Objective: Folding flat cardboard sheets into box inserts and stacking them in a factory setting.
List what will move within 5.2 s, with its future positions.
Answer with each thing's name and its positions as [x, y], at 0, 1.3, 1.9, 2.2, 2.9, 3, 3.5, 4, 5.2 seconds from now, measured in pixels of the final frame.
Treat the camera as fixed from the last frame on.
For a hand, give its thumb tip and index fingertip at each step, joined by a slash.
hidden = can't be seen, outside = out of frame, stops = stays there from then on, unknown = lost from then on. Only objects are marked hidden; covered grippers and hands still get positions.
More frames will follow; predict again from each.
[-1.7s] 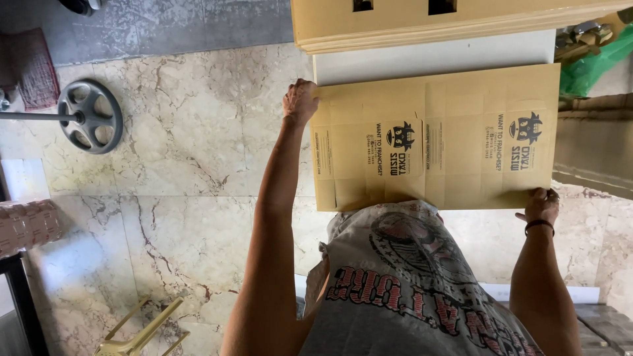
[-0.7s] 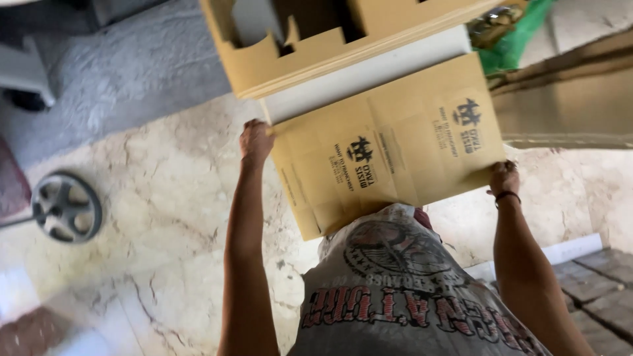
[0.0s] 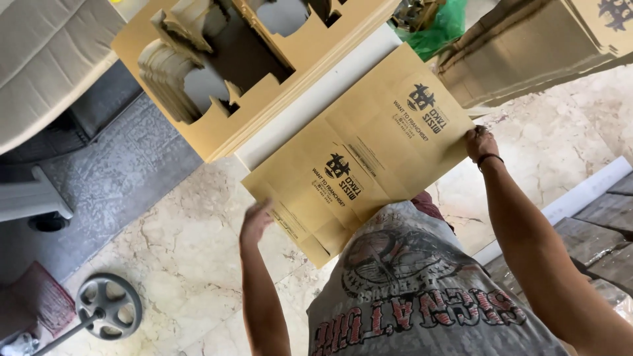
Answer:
batch of printed die-cut cardboard sheets: [360, 158] [359, 155] [359, 157] [362, 156] [364, 167] [364, 166] [369, 159] [378, 177] [374, 176]
left hand: [264, 193]/[265, 192] [301, 248]/[300, 247] [310, 256]/[311, 245] [335, 239]/[332, 234] [333, 240]/[331, 240] [329, 241]/[327, 241] [322, 250]/[324, 249] [347, 263]/[351, 264] [453, 141]/[417, 114]
right hand: [466, 127]/[471, 128] [464, 125]/[471, 125] [466, 127]/[476, 123] [471, 156]/[471, 173] [432, 169]/[415, 186] [447, 154]/[428, 157] [442, 139]/[451, 127] [483, 165]/[477, 164] [466, 152]/[479, 158]

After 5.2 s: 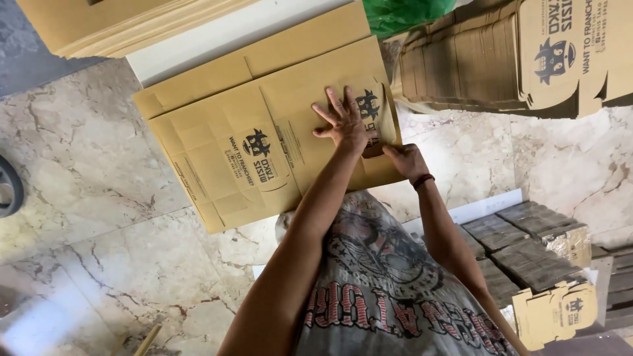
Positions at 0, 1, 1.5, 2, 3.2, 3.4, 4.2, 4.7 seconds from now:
batch of printed die-cut cardboard sheets: [283, 141] [286, 142] [285, 142] [291, 134] [298, 146] [300, 143] stops
left hand: [372, 134]/[347, 91] [357, 133]/[372, 107] [346, 156]/[361, 129] [303, 167]/[340, 152] [339, 157]/[348, 125] [364, 164]/[371, 117] [353, 150]/[369, 126] [355, 154]/[375, 116]
right hand: [377, 149]/[389, 159] [342, 72]/[363, 96] [419, 128]/[441, 126] [313, 195]/[317, 204] [351, 175]/[341, 181] [348, 173]/[346, 192] [363, 169]/[349, 168] [361, 167]/[356, 172]

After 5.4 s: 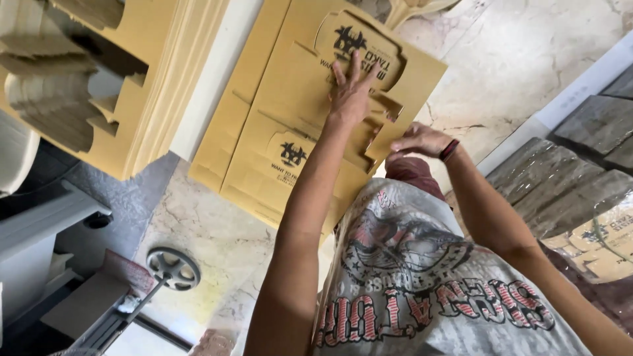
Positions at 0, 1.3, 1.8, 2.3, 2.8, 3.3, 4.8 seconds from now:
batch of printed die-cut cardboard sheets: [322, 129] [318, 146] [316, 143] [306, 139] [313, 135] [313, 136] [312, 146]
left hand: [349, 105]/[376, 62] [305, 225]/[299, 201] [310, 223]/[304, 188] [307, 221]/[306, 186] [305, 213]/[315, 184] [338, 194]/[319, 155] [312, 181]/[328, 172]
right hand: [389, 148]/[393, 146] [326, 242]/[343, 226] [302, 241]/[311, 249] [306, 253]/[313, 260] [323, 218]/[321, 210] [327, 204]/[334, 220] [311, 222]/[311, 228]

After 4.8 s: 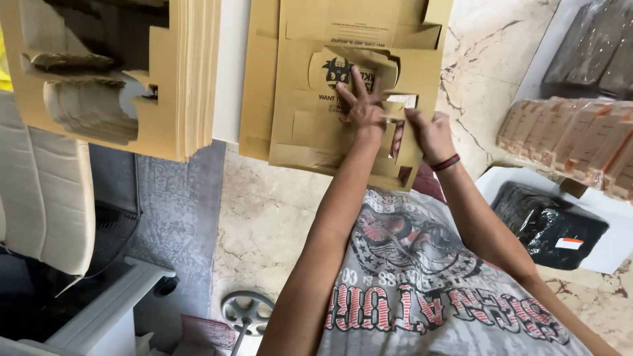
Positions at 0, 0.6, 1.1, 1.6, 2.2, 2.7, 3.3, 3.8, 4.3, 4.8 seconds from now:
batch of printed die-cut cardboard sheets: [358, 36] [356, 35] [378, 43] [456, 4] [352, 61] [357, 177] [353, 56] [352, 58] [357, 52] [356, 45]
left hand: [367, 100]/[382, 75] [311, 7]/outside outside outside [353, 189]/[366, 162] [400, 217]/[393, 204] [411, 124]/[406, 123] [380, 182]/[374, 200] [367, 175]/[358, 178] [380, 179]/[367, 176]
right hand: [393, 113]/[394, 126] [372, 143]/[380, 141] [412, 150]/[414, 143] [512, 121]/[510, 114] outside outside outside outside outside outside

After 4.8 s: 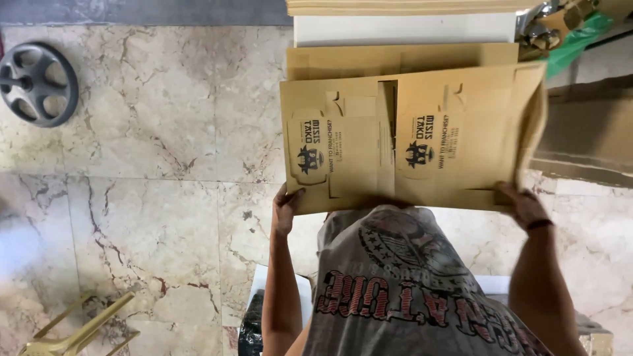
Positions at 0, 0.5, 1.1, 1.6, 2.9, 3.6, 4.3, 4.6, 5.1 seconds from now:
batch of printed die-cut cardboard sheets: [401, 140] [388, 145] [404, 117] [406, 118] [417, 120] [404, 132] [414, 132] [422, 137] [413, 135]
left hand: [303, 191]/[301, 179] [297, 170]/[299, 165] [306, 162]/[299, 161] [330, 150]/[304, 135] [475, 85]/[486, 46] [463, 174]/[489, 134] [441, 164]/[478, 142] [443, 157]/[483, 143] [440, 133]/[473, 155]
right hand: [503, 186]/[503, 184] [491, 185]/[487, 183] [520, 163]/[521, 169] [501, 172]/[498, 181] [503, 177]/[479, 187] [460, 180]/[450, 191] [450, 176]/[450, 195] [457, 174]/[461, 195] [440, 168]/[437, 179]

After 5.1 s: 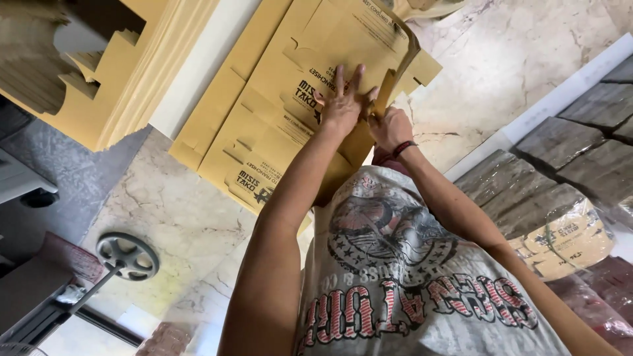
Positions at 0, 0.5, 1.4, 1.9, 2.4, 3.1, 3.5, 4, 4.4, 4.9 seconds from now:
batch of printed die-cut cardboard sheets: [318, 121] [320, 117] [307, 118] [308, 121] [318, 107] [321, 97] [317, 100] [312, 104] [301, 118] [292, 113]
left hand: [330, 106]/[381, 87] [358, 97]/[384, 89] [335, 118]/[345, 87] [435, 94]/[432, 72] [434, 90]/[419, 93] [433, 101]/[426, 94] [421, 111]/[412, 111] [410, 120]/[406, 118] [424, 124]/[411, 122] [416, 128]/[398, 126]
right hand: [371, 116]/[379, 125] [376, 129]/[382, 123] [459, 69]/[452, 74] [442, 30]/[436, 55] [421, 58]/[426, 58] [427, 65]/[429, 61] [434, 70]/[432, 65] [425, 67]/[435, 69] [432, 76]/[436, 79] [422, 76]/[430, 70]

